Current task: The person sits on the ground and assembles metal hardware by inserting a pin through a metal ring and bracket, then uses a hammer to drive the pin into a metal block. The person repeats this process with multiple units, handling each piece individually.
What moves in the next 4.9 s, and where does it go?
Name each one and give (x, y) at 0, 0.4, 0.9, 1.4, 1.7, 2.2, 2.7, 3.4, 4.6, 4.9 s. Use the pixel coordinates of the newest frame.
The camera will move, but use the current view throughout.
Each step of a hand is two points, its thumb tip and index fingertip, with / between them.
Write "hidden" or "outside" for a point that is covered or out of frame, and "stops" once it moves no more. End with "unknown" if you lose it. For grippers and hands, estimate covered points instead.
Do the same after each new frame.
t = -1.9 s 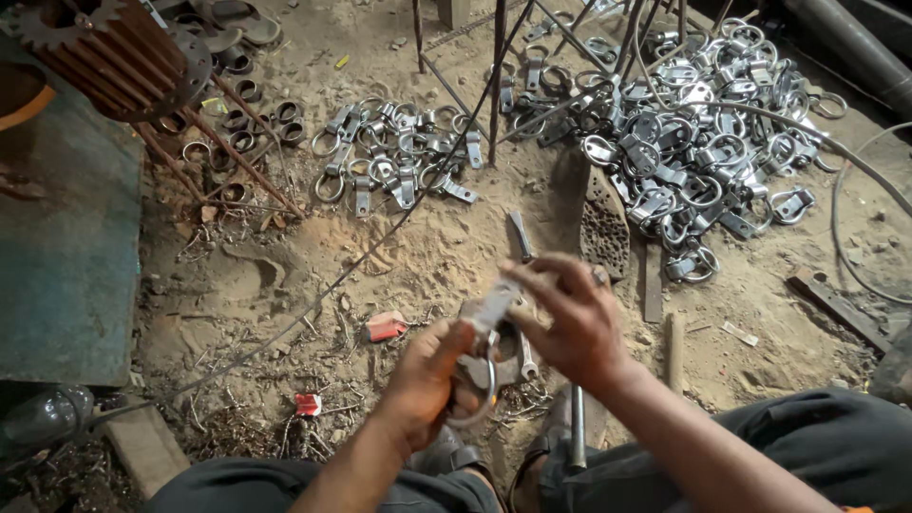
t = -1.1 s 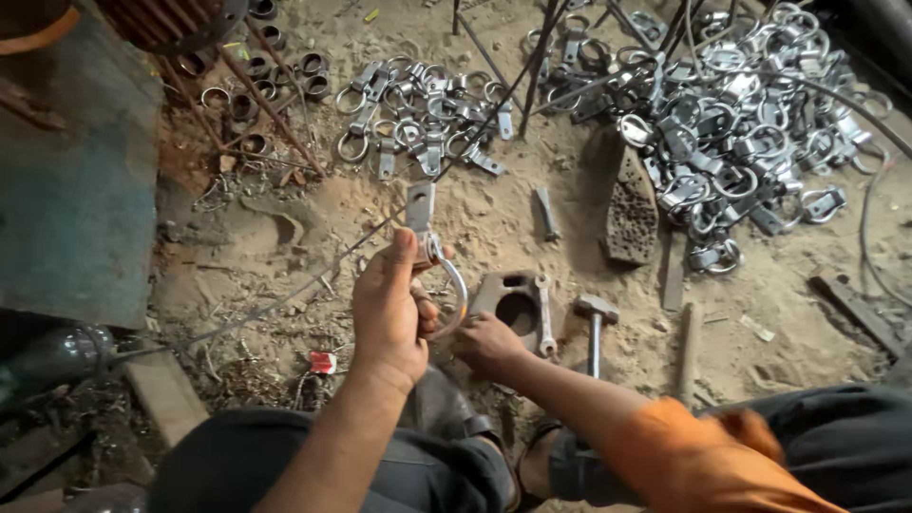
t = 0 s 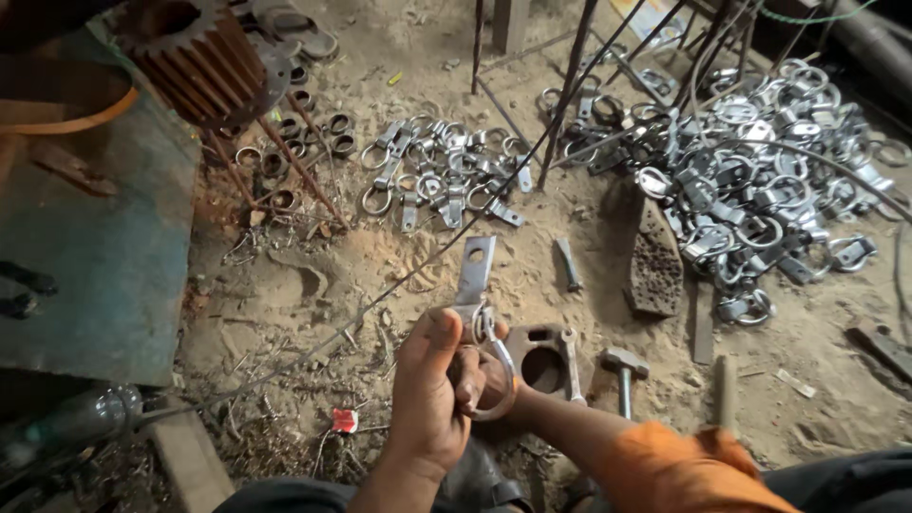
steel bracket with ring: (476, 321) (501, 349) (602, 356) (620, 345) (623, 349) (629, 362) (634, 366) (629, 367) (637, 370) (620, 385)
steel bolt pin: hidden (563, 344) (635, 372) (659, 358) (646, 372) (645, 376) (648, 372) hidden hidden hidden
left hand: (439, 313)/(469, 322) (465, 340)/(487, 349) (589, 360)/(580, 346) (612, 346)/(604, 344) (622, 361)/(607, 343) (639, 389)/(611, 352) (653, 396)/(618, 356) (652, 395)/(614, 357) (611, 365)/(618, 359) (606, 368)/(639, 372)
right hand: (440, 401)/(431, 386) (588, 364)/(592, 355) (668, 399)/(659, 381) (687, 371)/(680, 357) (660, 387)/(660, 367) (658, 384)/(644, 375) (655, 380)/(640, 366) (664, 399)/(635, 390) (651, 404)/(632, 392) (644, 414)/(626, 407)

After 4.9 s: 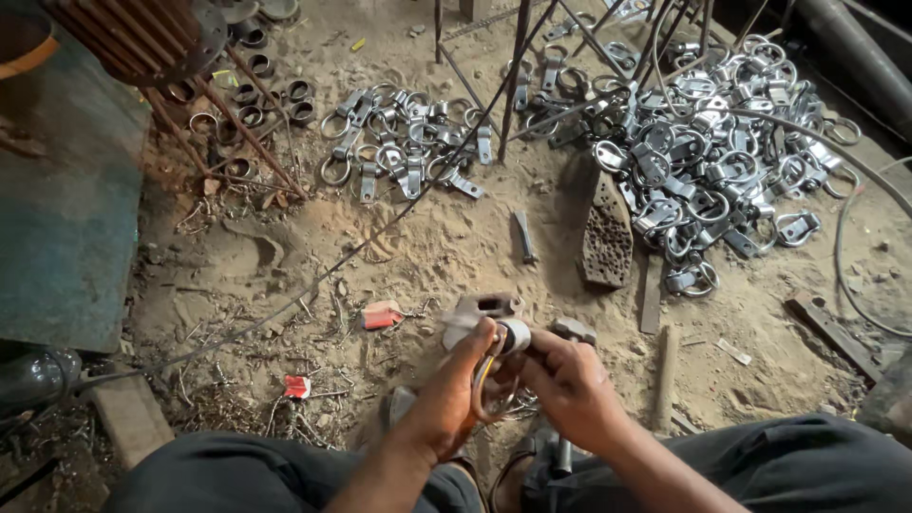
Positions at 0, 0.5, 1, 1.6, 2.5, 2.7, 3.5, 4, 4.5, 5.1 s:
steel bracket with ring: (502, 339) (470, 334) (468, 338) (480, 334) (489, 329) (486, 328) (491, 328) (489, 326) (500, 324) (498, 320)
small steel nut: hidden hidden hidden (524, 330) (510, 340) (507, 341) (510, 340) stops
left hand: (486, 324)/(524, 329) (470, 319)/(491, 333) (466, 313)/(479, 322) (488, 314)/(487, 349) (490, 317)/(492, 336) (492, 317)/(490, 338) (493, 316)/(496, 326) (490, 317)/(492, 327) (501, 321)/(508, 327) (496, 323)/(493, 327)
right hand: (520, 364)/(505, 359) (545, 333)/(544, 315) (528, 334)/(522, 324) (531, 338)/(518, 321) (518, 348)/(512, 331) (516, 348)/(513, 333) (541, 327)/(514, 343) (527, 333)/(518, 327) (522, 340)/(526, 340) (518, 339)/(519, 335)

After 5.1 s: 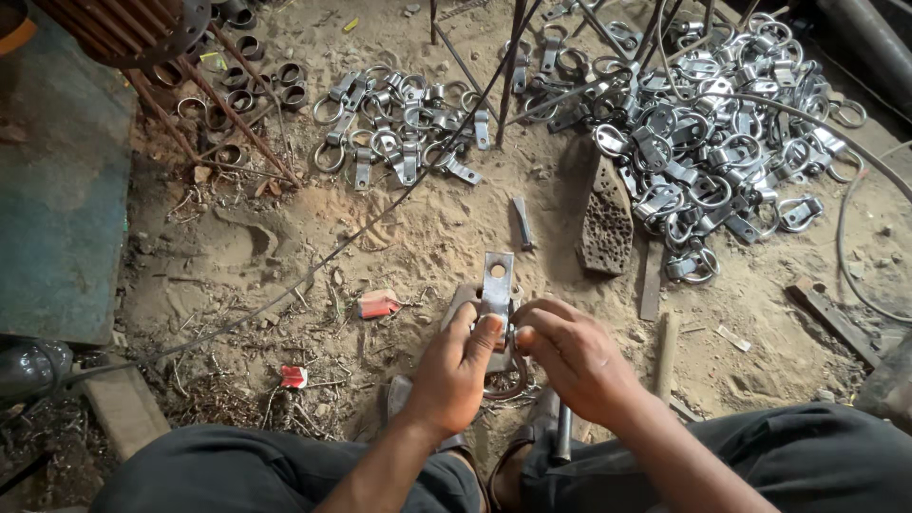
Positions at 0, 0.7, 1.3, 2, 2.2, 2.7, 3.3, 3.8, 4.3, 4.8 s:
steel bracket with ring: (497, 313) (502, 316) (501, 318) (501, 316) (492, 307) (444, 311) (455, 317) (431, 300) (441, 303) (453, 316)
small steel nut: (514, 333) (517, 333) (517, 336) (516, 331) (509, 316) (458, 312) (466, 320) (438, 304) (450, 313) (462, 322)
open-ended wrench: (511, 315) (511, 315) (511, 315) (511, 315) (511, 315) (511, 315) (493, 345) (502, 290) (449, 340) (473, 341)
left hand: (495, 317)/(492, 321) (499, 319)/(497, 323) (504, 323)/(499, 319) (505, 322)/(497, 317) (486, 306)/(487, 315) (429, 292)/(445, 324) (433, 295)/(444, 336) (398, 277)/(420, 313) (408, 276)/(435, 314) (423, 286)/(449, 333)
right hand: (517, 334)/(519, 330) (519, 338)/(522, 341) (518, 341)/(525, 333) (519, 336)/(526, 339) (538, 294)/(524, 305) (496, 359)/(503, 346) (495, 356)/(504, 346) (516, 271)/(491, 276) (492, 331)/(490, 324) (491, 333)/(489, 327)

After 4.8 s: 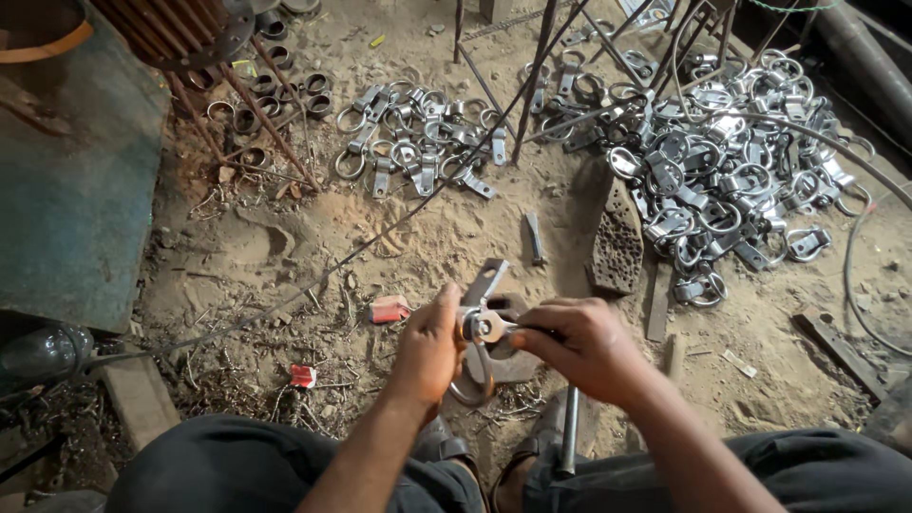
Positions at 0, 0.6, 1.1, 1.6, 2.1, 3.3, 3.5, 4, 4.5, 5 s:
steel bracket with ring: (473, 322) (451, 296) (444, 293) (467, 318) (461, 301) (464, 294) (460, 293) (462, 311) stops
small steel nut: (482, 328) (462, 308) (454, 306) (476, 324) (475, 311) (478, 310) (477, 310) (473, 318) (491, 313) (490, 310)
open-ended wrench: (524, 329) (486, 352) (496, 343) (513, 333) (493, 335) (491, 347) (493, 346) (511, 327) (518, 327) (508, 328)
left hand: (447, 291)/(468, 338) (433, 280)/(435, 309) (418, 272)/(430, 312) (446, 285)/(456, 329) (434, 283)/(449, 316) (452, 286)/(447, 303) (435, 281)/(438, 303) (437, 278)/(453, 322) (503, 356)/(489, 304) (506, 348)/(468, 290)
right hand: (512, 339)/(510, 333) (490, 339)/(498, 382) (493, 344)/(510, 374) (506, 343)/(523, 352) (496, 339)/(504, 375) (505, 343)/(514, 394) (506, 335)/(514, 386) (505, 336)/(528, 347) (517, 333)/(525, 350) (512, 330)/(521, 371)

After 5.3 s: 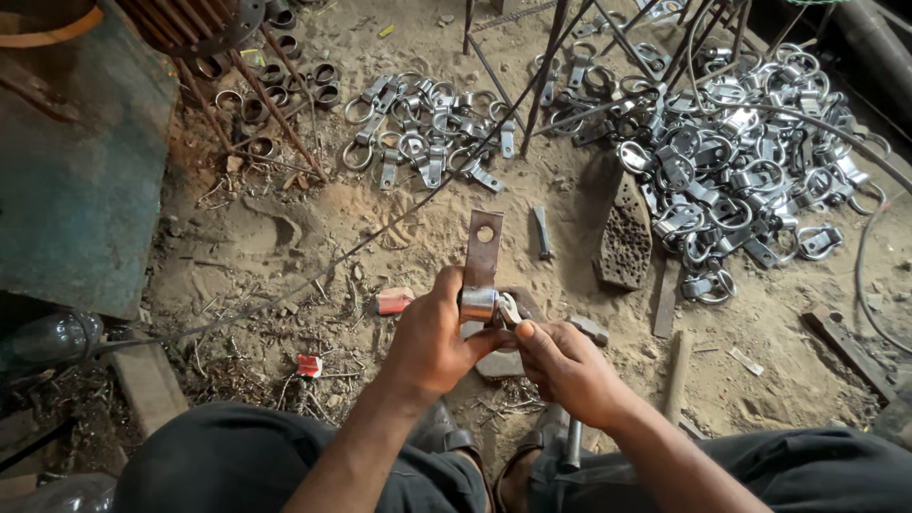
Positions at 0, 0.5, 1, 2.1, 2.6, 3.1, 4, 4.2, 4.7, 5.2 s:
steel bracket with ring: (479, 299) (482, 294) (485, 295) (493, 342) (489, 328) (487, 317) (472, 299) (475, 298) (474, 293) (477, 310)
small steel nut: (503, 304) (504, 298) (496, 308) (497, 350) (498, 328) (494, 325) stops
open-ended wrench: (519, 322) (513, 318) (524, 320) (530, 345) (534, 330) (524, 331) (499, 338) (496, 337) (510, 333) (517, 329)
left hand: (510, 339)/(473, 282) (508, 325)/(474, 283) (479, 273)/(488, 288) (492, 302)/(500, 341) (485, 290)/(484, 335) (470, 282)/(478, 328) (447, 282)/(456, 318) (453, 281)/(459, 310) (450, 273)/(455, 306) (455, 277)/(460, 320)
right hand: (525, 322)/(538, 367) (525, 316)/(534, 364) (521, 329)/(543, 347) (527, 352)/(537, 340) (530, 340)/(554, 337) (519, 338)/(544, 350) (504, 336)/(519, 380) (505, 337)/(516, 386) (506, 333)/(526, 364) (510, 335)/(534, 349)

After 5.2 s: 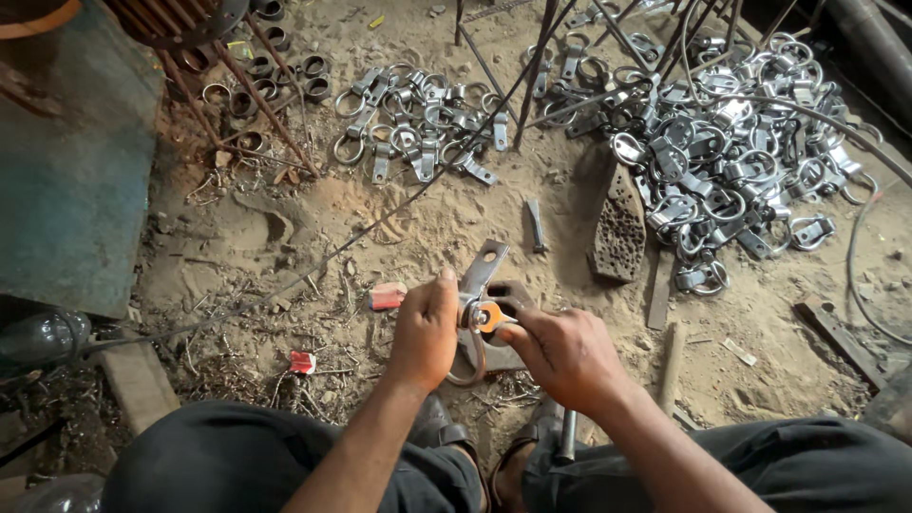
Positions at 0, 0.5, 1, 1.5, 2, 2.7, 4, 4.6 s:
steel bracket with ring: (469, 306) (466, 304) (467, 300) (470, 293) (477, 290) (480, 300) (457, 301) (454, 288)
small steel nut: (482, 316) (477, 318) (478, 320) (486, 292) (496, 286) (495, 293) (476, 312) (480, 289)
open-ended wrench: (509, 325) (492, 334) (487, 342) (517, 309) (526, 298) (532, 304) (494, 331) (498, 310)
left hand: (446, 273)/(452, 317) (439, 278)/(448, 318) (441, 279)/(453, 316) (449, 268)/(472, 292) (470, 274)/(485, 294) (477, 281)/(484, 280) (428, 263)/(448, 315) (406, 262)/(446, 304)
right hand: (502, 331)/(527, 345) (495, 334)/(514, 372) (496, 346)/(503, 390) (499, 321)/(486, 332) (508, 309)/(497, 330) (518, 317)/(509, 337) (486, 340)/(502, 351) (503, 318)/(496, 349)

